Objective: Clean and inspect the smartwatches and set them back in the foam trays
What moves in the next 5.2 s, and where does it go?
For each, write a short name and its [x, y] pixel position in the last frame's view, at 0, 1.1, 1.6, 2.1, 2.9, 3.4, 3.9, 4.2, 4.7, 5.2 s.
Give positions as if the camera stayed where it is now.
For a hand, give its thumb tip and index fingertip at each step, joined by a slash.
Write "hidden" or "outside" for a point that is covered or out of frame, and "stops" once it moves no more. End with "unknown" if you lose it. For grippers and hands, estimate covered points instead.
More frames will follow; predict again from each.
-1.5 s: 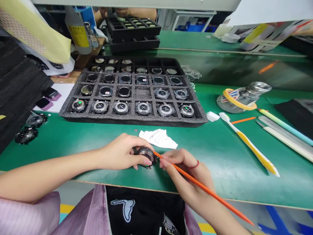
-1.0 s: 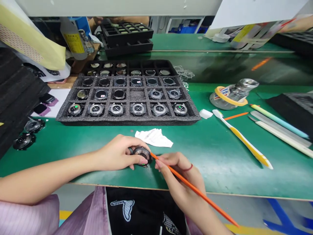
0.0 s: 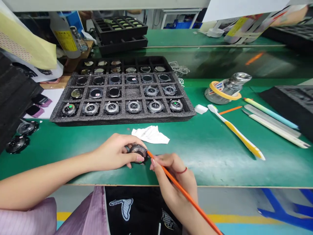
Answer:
round black smartwatch: [138, 153] [135, 158] [136, 157] [137, 156] [138, 156] [138, 154] [136, 152] [139, 157] [139, 156] [139, 155]
long orange stick: [184, 192] hidden [182, 187] [175, 188] [185, 187] [170, 192] [170, 194] [190, 186] [180, 185] [178, 190]
left hand: [143, 160]/[144, 154] [139, 164]/[147, 150] [143, 169]/[146, 155] [144, 164]/[142, 156] [145, 162]/[144, 156] [142, 157]/[140, 151] [142, 152]/[145, 143] [145, 163]/[142, 153] [144, 160]/[146, 155] [145, 158]/[145, 154]

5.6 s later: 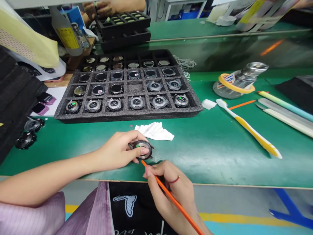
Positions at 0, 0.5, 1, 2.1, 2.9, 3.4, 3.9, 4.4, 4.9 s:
round black smartwatch: [143, 149] [141, 143] [143, 145] [143, 147] [140, 143] [137, 141] [137, 139] [136, 135] [135, 139]
long orange stick: [172, 198] [258, 131] [182, 186] [232, 190] [197, 192] [223, 180] [186, 185] [211, 178] [203, 178]
yellow and white toothbrush: [249, 128] [240, 121] [167, 156] [204, 162] [178, 168] [204, 150] [174, 161] [194, 149] [187, 154]
left hand: [150, 149]/[146, 148] [147, 145]/[149, 135] [148, 151]/[150, 140] [149, 152]/[137, 142] [150, 141]/[149, 139] [146, 138]/[145, 134] [145, 133]/[142, 139] [138, 129]/[145, 132] [141, 132]/[140, 135]
right hand: [152, 174]/[151, 182] [241, 116]/[241, 116] [170, 155]/[165, 151] [189, 168]/[187, 161] [182, 161]/[177, 159] [186, 151]/[184, 151] [176, 154]/[175, 153] [176, 151]/[178, 150] [180, 151]/[178, 151]

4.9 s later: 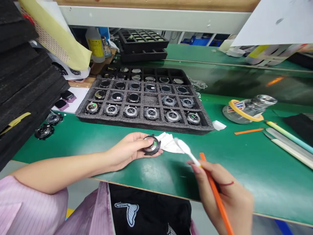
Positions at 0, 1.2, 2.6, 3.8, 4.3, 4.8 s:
long orange stick: [217, 195] [226, 189] [210, 194] [218, 184] [224, 182] [255, 164]
yellow and white toothbrush: [201, 168] [212, 164] [197, 170] [203, 158] [212, 156] [247, 143]
left hand: [159, 140]/[156, 143] [156, 136]/[159, 139] [163, 141]/[162, 140] [163, 145]/[166, 138] [163, 163]/[165, 140] [162, 158]/[163, 138]
right hand: [194, 165]/[191, 165] [202, 160]/[198, 160] [187, 167]/[182, 163] [197, 155]/[194, 152] [205, 151]/[202, 149] [232, 144]/[249, 131]

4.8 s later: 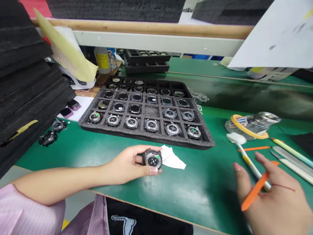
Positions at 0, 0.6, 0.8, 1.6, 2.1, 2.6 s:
round black smartwatch: [153, 161] [150, 108] stops
long orange stick: [258, 187] [214, 187] [212, 185] [219, 143] [266, 175] [292, 190]
yellow and white toothbrush: [249, 163] [272, 170] [272, 170] [272, 170] [272, 170] outside
white cleaning cloth: [172, 158] [172, 158] [172, 158] [172, 157] [238, 161] [264, 161]
left hand: [159, 173]/[162, 152] [150, 103]/[151, 102] [152, 101]/[156, 100] [158, 152]/[168, 153] [242, 163]/[250, 163] outside
right hand: [234, 164]/[251, 150] [197, 172]/[195, 160] [197, 172]/[194, 159] [212, 129]/[213, 125] [255, 158]/[259, 154] [274, 163]/[256, 155]

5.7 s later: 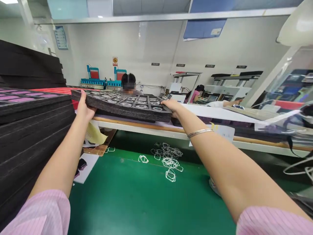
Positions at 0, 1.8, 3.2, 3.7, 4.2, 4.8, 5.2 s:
foam tray of purple watches: hidden hidden outside outside outside [163, 233] [164, 226]

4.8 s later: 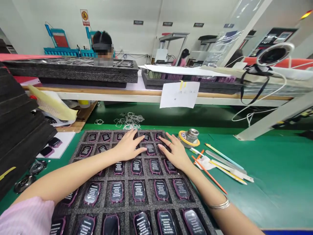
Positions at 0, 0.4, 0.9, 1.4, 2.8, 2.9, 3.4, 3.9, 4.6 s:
left hand: [146, 149]/[144, 136] [150, 150]/[144, 135] [155, 167]/[152, 148] [153, 167]/[149, 147] [155, 210]/[155, 176] [157, 203]/[155, 171] [161, 193]/[156, 163] [157, 199]/[154, 168] [165, 234]/[165, 192]
right hand: [159, 145]/[159, 137] [165, 154]/[165, 141] [167, 161]/[165, 149] [195, 158]/[193, 155] [192, 211]/[187, 185] [192, 211]/[188, 186] [193, 212]/[185, 189] [196, 217]/[193, 190] [203, 233]/[198, 210]

